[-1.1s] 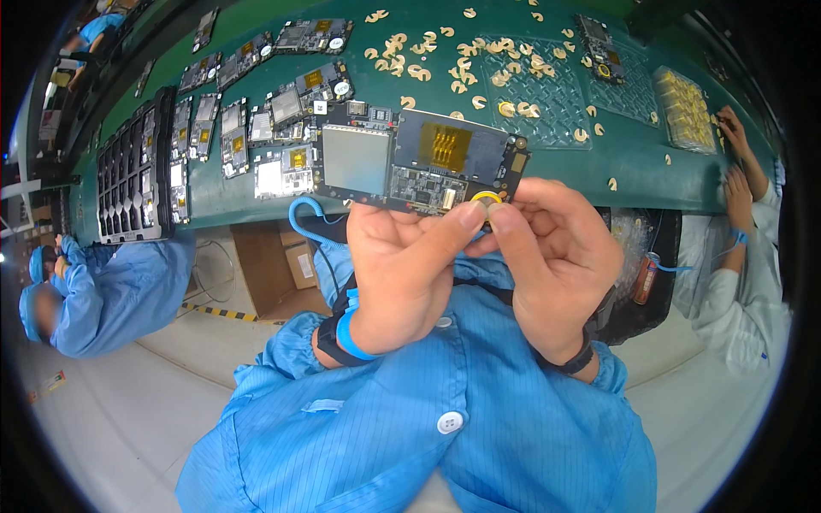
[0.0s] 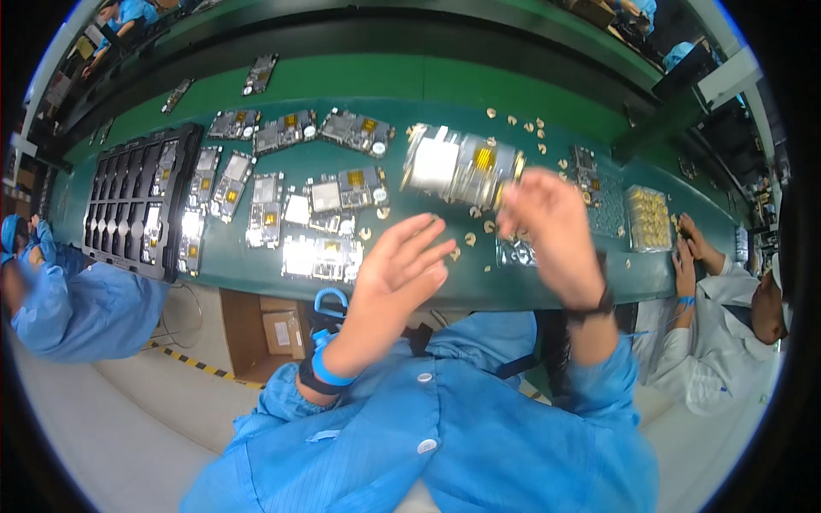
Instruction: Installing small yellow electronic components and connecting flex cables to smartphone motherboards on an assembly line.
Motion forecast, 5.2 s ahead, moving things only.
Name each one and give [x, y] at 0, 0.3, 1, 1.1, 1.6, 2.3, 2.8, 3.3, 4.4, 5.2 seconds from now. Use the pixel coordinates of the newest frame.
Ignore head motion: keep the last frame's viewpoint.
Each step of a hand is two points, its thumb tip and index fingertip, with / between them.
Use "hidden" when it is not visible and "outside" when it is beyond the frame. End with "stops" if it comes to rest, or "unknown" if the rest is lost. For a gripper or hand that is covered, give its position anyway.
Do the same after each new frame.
smartphone motherboard: [462, 167] [525, 66] [564, 85] stops
small yellow-rimmed round component: hidden hidden hidden hidden [583, 254] [511, 288] [511, 285] [463, 292] [501, 222] [510, 240]
smartphone motherboard: [260, 73] [260, 73] [260, 73] [260, 73] [260, 73] [260, 73] [260, 73] [260, 73] [260, 73] [402, 157]
left hand: [441, 274]/[434, 224] [404, 260]/[409, 225] [471, 262]/[477, 247] [478, 266]/[483, 252] [542, 277]/[545, 255] [503, 293]/[504, 278] [504, 293]/[506, 265] [462, 300]/[475, 281] [317, 75]/[301, 73] [437, 158]/[433, 136]
right hand: [508, 188]/[507, 188] [529, 70]/[536, 76] [637, 197]/[639, 193] [639, 197]/[640, 193] [595, 245]/[596, 229] [523, 300]/[518, 285] [515, 296]/[514, 288] [493, 290]/[498, 289] [506, 223]/[505, 225] [520, 244]/[520, 238]

